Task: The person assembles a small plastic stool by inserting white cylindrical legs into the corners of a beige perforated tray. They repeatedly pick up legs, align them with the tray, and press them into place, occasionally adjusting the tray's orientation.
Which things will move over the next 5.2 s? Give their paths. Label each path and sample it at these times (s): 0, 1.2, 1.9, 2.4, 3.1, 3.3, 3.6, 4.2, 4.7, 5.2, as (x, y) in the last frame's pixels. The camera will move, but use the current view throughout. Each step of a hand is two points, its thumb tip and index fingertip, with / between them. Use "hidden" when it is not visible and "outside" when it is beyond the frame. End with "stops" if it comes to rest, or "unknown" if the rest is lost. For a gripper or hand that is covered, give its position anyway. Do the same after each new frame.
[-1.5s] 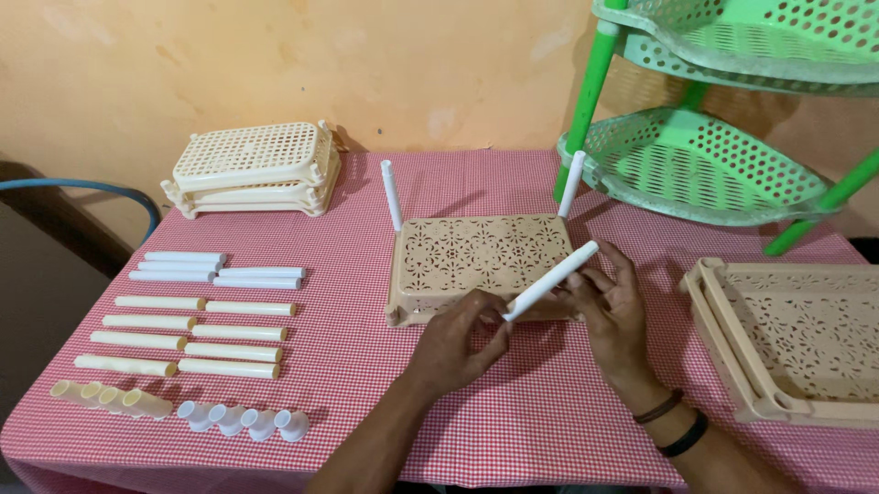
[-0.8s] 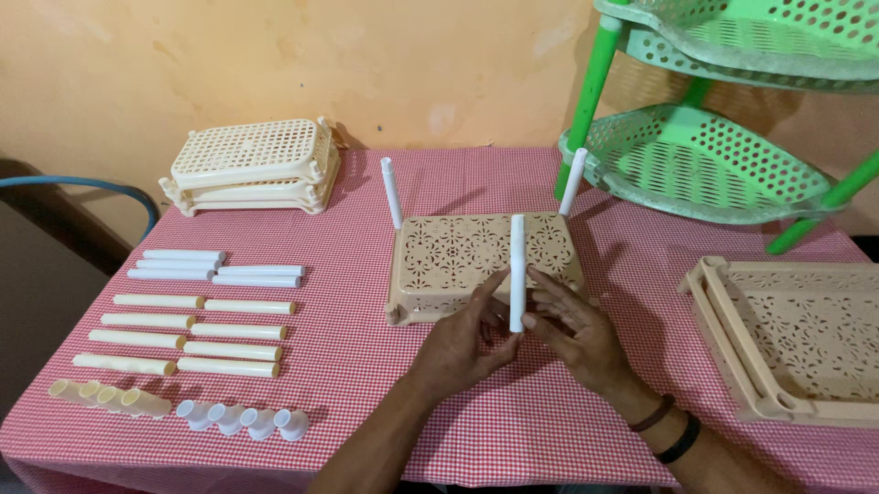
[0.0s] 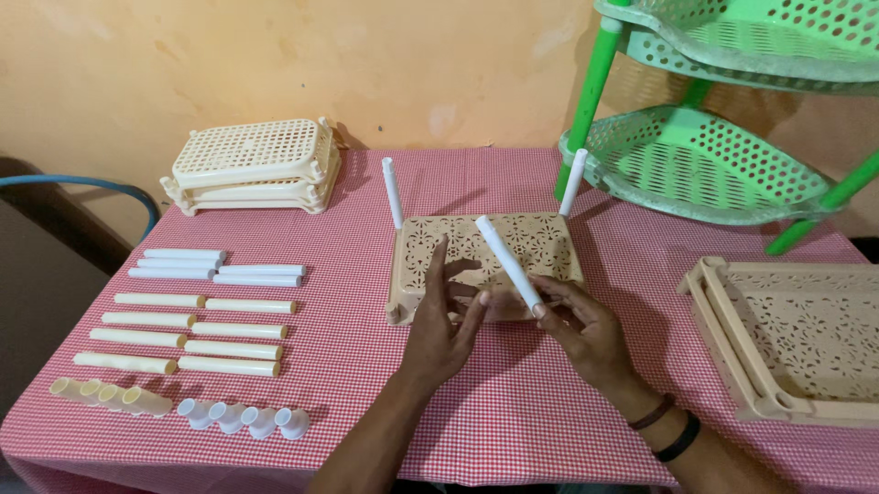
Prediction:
white cylindrical leg: (510, 265) (509, 275) (510, 277) (504, 280) (460, 279) (384, 275) (260, 253) (259, 233) (262, 247) (255, 252)
left hand: (483, 295)/(441, 241) (448, 273)/(449, 268) (454, 286)/(461, 273) (451, 286)/(451, 267) (419, 279)/(423, 251) (344, 272)/(350, 255) (231, 258)/(236, 247) (239, 246)/(237, 241) (242, 249)/(232, 253) (232, 251)/(226, 257)
right hand: (538, 315)/(533, 283) (557, 292)/(558, 269) (567, 285)/(560, 266) (557, 294)/(550, 277) (519, 299)/(513, 281) (446, 290)/(439, 270) (325, 269)/(315, 250) (301, 241)/(303, 234) (294, 250)/(289, 244) (294, 256)/(289, 253)

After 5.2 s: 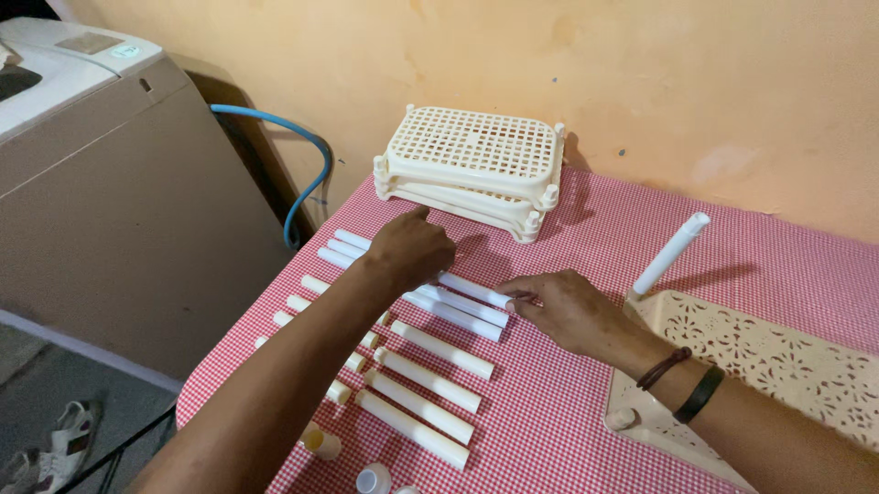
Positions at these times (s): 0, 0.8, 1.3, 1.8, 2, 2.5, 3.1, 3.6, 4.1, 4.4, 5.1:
white cylindrical leg: (474, 290) (492, 308) stops
beige perforated tray: (762, 387) (762, 387) (762, 387) (762, 387) (744, 396) (778, 435) outside outside outside stops
left hand: (434, 266)/(425, 272) (450, 262)/(445, 263) (522, 306)/(525, 267) (756, 451)/(729, 348) (772, 487)/(695, 353) outside/(686, 415) outside/(705, 482) outside outside outside outside
right hand: (517, 309)/(503, 297) (565, 319)/(553, 278) (633, 409)/(625, 343) (796, 487)/(833, 397) outside outside outside outside outside outside outside

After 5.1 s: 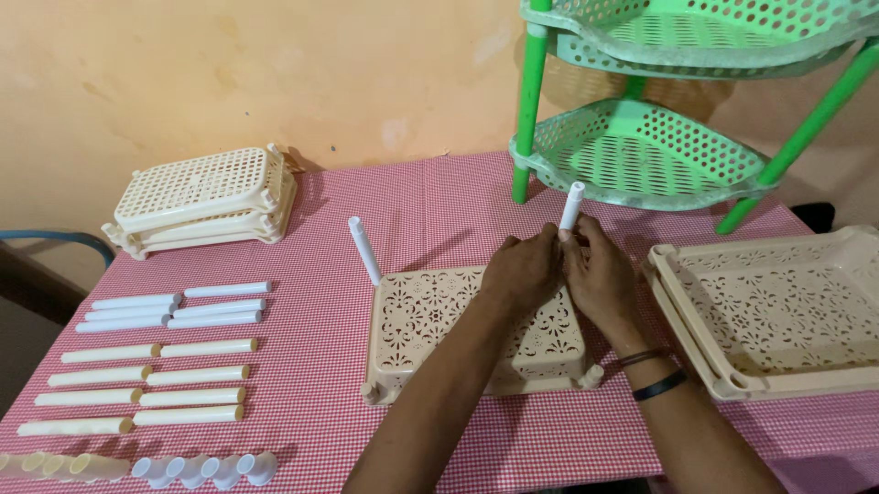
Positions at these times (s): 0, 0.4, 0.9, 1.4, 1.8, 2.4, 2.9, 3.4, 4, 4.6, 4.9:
white cylindrical leg: (570, 214) (600, 210) (486, 273) (473, 285) (474, 281) (475, 287) stops
left hand: (563, 256)/(553, 240) (566, 247)/(556, 232) (434, 295)/(427, 268) (421, 310)/(414, 285) (411, 300)/(405, 278) (412, 303)/(405, 280) (410, 304)/(408, 283) (409, 305)/(411, 279) (415, 308)/(410, 283) stops
right hand: (563, 235)/(565, 223) (583, 227)/(586, 208) (552, 276)/(549, 253) (515, 289)/(514, 268) (523, 290)/(518, 267) (529, 300)/(529, 279) stops

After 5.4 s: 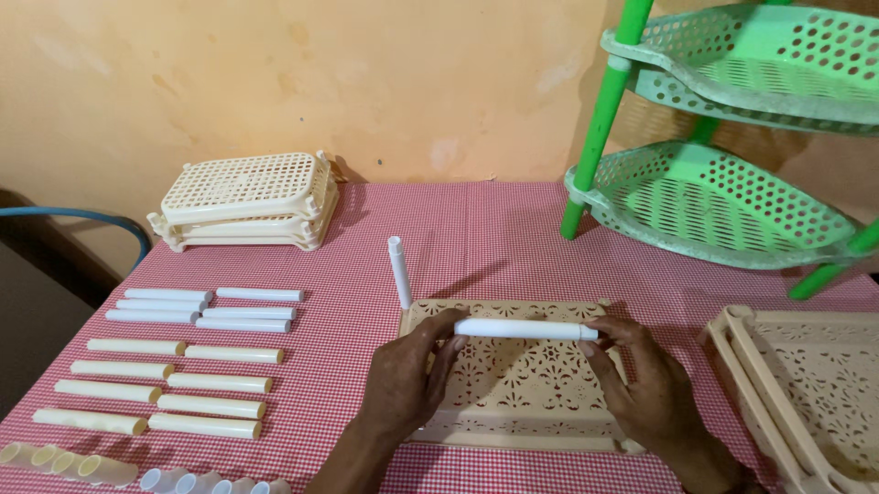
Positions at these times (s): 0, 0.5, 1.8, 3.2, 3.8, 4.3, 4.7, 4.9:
white cylindrical leg: (526, 329) (529, 333) (541, 323) (547, 375) (546, 368) (542, 351) (538, 341) (534, 334)
left hand: (463, 340)/(460, 318) (462, 338)/(460, 316) (540, 408)/(532, 338) (556, 439)/(526, 329) (555, 465)/(529, 334) (550, 447)/(529, 335) (547, 432)/(527, 333) (545, 423)/(526, 333)
right hand: (585, 354)/(595, 325) (582, 362)/(594, 333) (553, 414)/(554, 369) (571, 392)/(549, 360) (562, 399)/(556, 343) (557, 408)/(556, 345) (554, 410)/(554, 348) (557, 413)/(557, 353)

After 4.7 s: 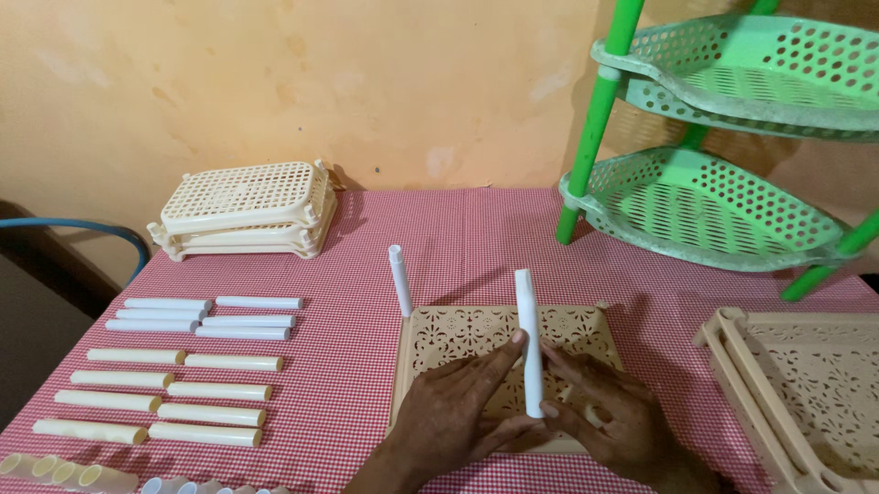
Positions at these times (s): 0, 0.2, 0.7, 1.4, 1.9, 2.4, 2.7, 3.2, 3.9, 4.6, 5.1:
white cylindrical leg: (529, 343) (525, 336) (541, 329) (546, 331) (512, 336) (510, 338) (512, 346) (509, 346) (515, 341) (516, 348) (514, 349)
left hand: (538, 433)/(517, 335) (536, 424)/(516, 335) (529, 413)/(532, 350) (486, 369)/(495, 345) (457, 348)/(441, 306) (454, 345)/(442, 314) (456, 347)/(444, 326) (453, 347)/(444, 342) (457, 353)/(447, 323) (460, 355)/(448, 340) (460, 356)/(449, 335)
right hand: (546, 411)/(546, 350) (549, 414)/(548, 355) (550, 403)/(558, 340) (598, 350)/(605, 308) (583, 359)/(586, 341) (580, 359)/(580, 339) (585, 363)/(583, 347) (576, 361)/(576, 334) (587, 354)/(577, 345) (590, 362)/(574, 352) (581, 360)/(575, 341)

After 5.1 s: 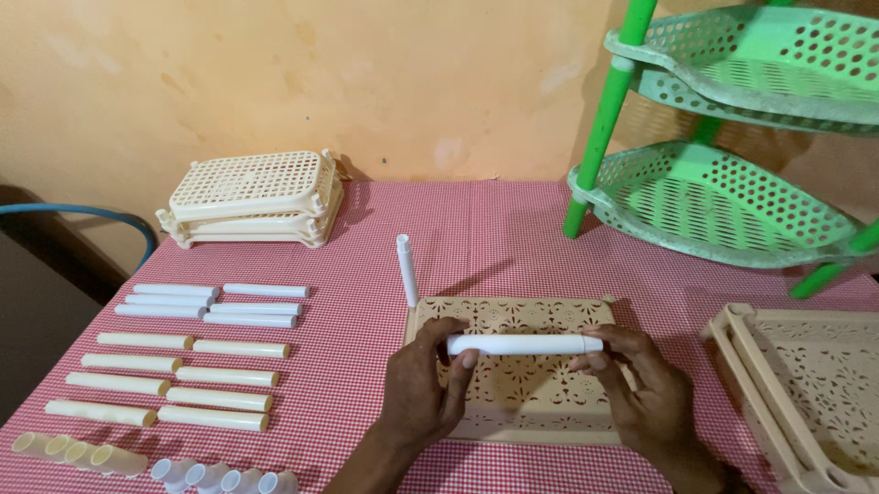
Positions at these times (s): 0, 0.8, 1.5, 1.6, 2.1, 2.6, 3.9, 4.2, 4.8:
white cylindrical leg: (526, 344) (541, 353) (577, 376) (571, 388) (552, 373) (531, 333) (535, 317) (534, 321) (542, 328)
left hand: (472, 350)/(460, 329) (497, 365)/(483, 332) (538, 413)/(523, 390) (552, 421)/(533, 395) (529, 400)/(493, 338) (485, 346)/(465, 323) (464, 332)/(453, 316) (460, 333)/(453, 311) (466, 334)/(463, 322)
right hand: (593, 356)/(587, 337) (611, 359)/(595, 357) (573, 403)/(570, 370) (569, 415)/(560, 384) (560, 402)/(557, 364) (584, 351)/(589, 322) (608, 344)/(609, 318) (607, 348)/(607, 334) (620, 347)/(640, 323)

